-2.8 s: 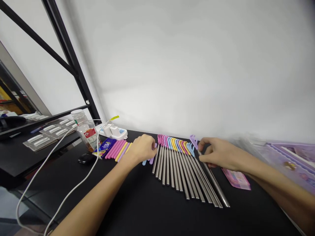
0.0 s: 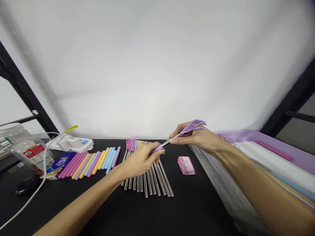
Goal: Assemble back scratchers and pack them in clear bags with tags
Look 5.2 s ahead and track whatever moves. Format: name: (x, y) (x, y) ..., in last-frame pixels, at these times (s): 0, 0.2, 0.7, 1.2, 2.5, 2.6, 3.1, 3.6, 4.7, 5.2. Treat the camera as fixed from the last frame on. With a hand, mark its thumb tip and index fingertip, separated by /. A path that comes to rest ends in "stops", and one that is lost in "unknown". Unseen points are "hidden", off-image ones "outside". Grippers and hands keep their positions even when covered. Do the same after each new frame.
metal rod with purple claw: (177, 135) (173, 132) (173, 142) (173, 145) (162, 140) (158, 137) (147, 129) (133, 130) (164, 130) (171, 136)
purple handle grip: (156, 150) (148, 143) (160, 144) (166, 146) (112, 138) (108, 134) (75, 120) (52, 126) (108, 127) (148, 136)
left hand: (164, 148)/(162, 158) (157, 145)/(158, 143) (163, 147)/(164, 144) (167, 147)/(164, 148) (159, 142)/(158, 142) (150, 139)/(149, 140) (146, 131)/(143, 130) (146, 130)/(144, 132) (140, 129)/(135, 132) (149, 136)/(144, 140)
right hand: (173, 140)/(172, 138) (181, 133)/(177, 130) (178, 147)/(184, 155) (178, 148)/(189, 155) (173, 142)/(188, 145) (177, 140)/(192, 144) (185, 141)/(202, 140) (187, 136)/(200, 140) (199, 137)/(209, 139) (194, 139)/(198, 144)

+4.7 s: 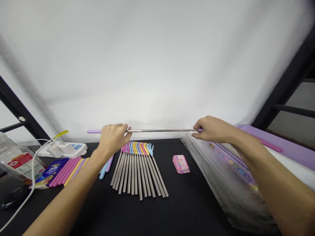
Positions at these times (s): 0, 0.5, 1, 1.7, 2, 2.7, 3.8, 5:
metal rod with purple claw: (157, 130) (164, 136) (157, 137) (159, 138) (153, 129) (141, 133) (165, 138) (173, 142)
purple handle grip: (97, 131) (141, 137) (117, 137) (107, 141) (93, 132) (69, 138) (148, 139) (161, 145)
left hand: (133, 131)/(128, 135) (143, 137)/(137, 142) (143, 141)/(141, 142) (150, 138)/(148, 137) (136, 133)/(131, 134) (136, 133)/(134, 133) (143, 140)/(141, 143) (166, 148)/(165, 144)
right hand: (192, 136)/(202, 137) (187, 138)/(192, 142) (170, 140)/(182, 145) (171, 140)/(186, 143) (186, 135)/(202, 137) (184, 133)/(197, 136) (177, 139)/(181, 144) (179, 145)/(175, 145)

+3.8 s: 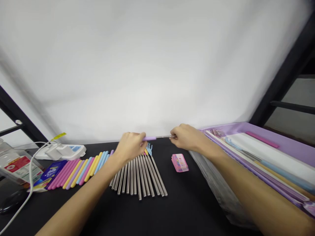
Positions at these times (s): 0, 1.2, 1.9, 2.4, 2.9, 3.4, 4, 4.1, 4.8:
metal rod with purple claw: (164, 137) (171, 141) (176, 145) (174, 134) (184, 117) (173, 148) (168, 134) (162, 134) (143, 126)
purple handle grip: (147, 138) (160, 144) (164, 151) (171, 160) (190, 141) hidden hidden hidden (162, 137)
clear plastic bag: hidden hidden (211, 162) (182, 157) (159, 147) (153, 142) (155, 135) (157, 137) (145, 128)
left hand: (142, 140)/(140, 143) (164, 147)/(164, 143) (168, 150)/(169, 150) (178, 141)/(184, 144) (163, 134)/(159, 124) (153, 129)/(149, 122) (153, 125)/(144, 120) (157, 127)/(149, 122) (165, 133)/(163, 131)
right hand: (175, 138)/(180, 143) (178, 144)/(173, 144) (208, 147)/(209, 148) (176, 136)/(172, 139) (179, 110)/(175, 118) (180, 151)/(173, 150) (171, 139)/(169, 136) (168, 139)/(170, 134) (168, 148)/(179, 136)

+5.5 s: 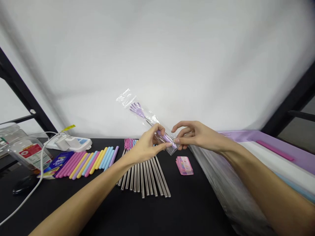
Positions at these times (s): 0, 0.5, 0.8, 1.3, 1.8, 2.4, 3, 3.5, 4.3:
metal rod with purple claw: (149, 122) (162, 147) (167, 152) (167, 159) (170, 181) (169, 182) (172, 185) stops
purple handle grip: (166, 138) (177, 169) (178, 176) (174, 189) (173, 214) (172, 216) (173, 217) (171, 219) (169, 220)
clear plastic bag: (147, 121) (168, 154) (172, 159) (175, 175) (176, 193) stops
pink paper tag: (185, 165) (185, 165) (185, 165) (185, 165) (185, 165) (186, 164) (179, 135) (180, 137) (178, 134)
left hand: (174, 145)/(166, 137) (151, 121)/(149, 119) (158, 126)/(147, 114) (165, 137)/(160, 129) (172, 157)/(172, 135) (172, 160)/(172, 138) (177, 161)/(173, 132) (179, 163)/(176, 131) (179, 163)/(174, 127)
right hand: (175, 143)/(173, 138) (185, 173)/(190, 170) (187, 184)/(192, 177) (185, 170)/(187, 166) (191, 176)/(185, 157) (192, 175)/(186, 156) (180, 136)/(183, 141) (183, 142)/(186, 139) (181, 138)/(182, 143)

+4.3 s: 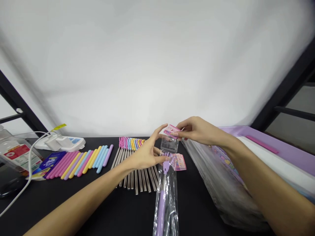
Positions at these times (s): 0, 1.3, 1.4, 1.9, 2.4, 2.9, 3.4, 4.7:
metal rod with purple claw: (164, 182) (164, 181) (164, 181) (164, 178) (168, 177) (209, 135) (238, 148) hidden
purple handle grip: (161, 214) (159, 213) (159, 213) (162, 211) (169, 210) (239, 156) (264, 172) hidden
clear plastic bag: (167, 191) (166, 189) (166, 189) (167, 188) (172, 186) (215, 139) (245, 154) hidden
pink paper tag: (171, 131) (173, 136) (172, 136) (169, 140) (167, 138) (182, 110) (234, 133) hidden
metal rod with blue claw: (156, 170) (156, 170) (156, 170) (156, 170) (156, 170) (156, 170) (156, 170) (154, 163)
left hand: (171, 159)/(167, 125) (172, 157)/(168, 123) (172, 156)/(167, 123) (171, 154)/(165, 122) (170, 152)/(161, 122) (185, 120)/(170, 106) (232, 158)/(236, 147) (103, 149)/(109, 148)
right hand: (173, 135)/(175, 140) (175, 141)/(175, 137) (174, 138)/(174, 139) (172, 136)/(171, 136) (170, 138)/(175, 129) (208, 137)/(208, 130) (245, 159)/(241, 154) (152, 159)/(151, 150)

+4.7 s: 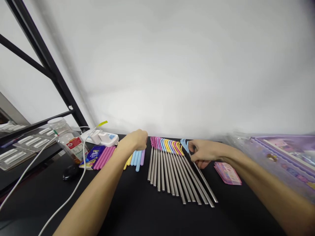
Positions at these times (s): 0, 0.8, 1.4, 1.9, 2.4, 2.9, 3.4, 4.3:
metal rod with blue claw: (198, 169) (192, 150) (200, 119) (201, 121) (203, 122) (194, 128) (199, 139) (197, 140)
blue handle grip: (139, 161) (145, 157) (168, 154) (168, 156) (167, 149) (169, 134) (177, 138) hidden
left hand: (140, 147)/(144, 147) (153, 150)/(154, 146) (179, 150)/(171, 150) (179, 149)/(173, 149) (182, 145)/(176, 144) (177, 137)/(174, 135) (183, 140)/(179, 144) (179, 139)/(176, 139)
right hand: (193, 163)/(191, 153) (185, 138)/(184, 135) (198, 116)/(199, 116) (202, 117)/(203, 115) (198, 119)/(201, 119) (198, 123)/(198, 126) (205, 145)/(207, 149) (209, 148)/(213, 154)

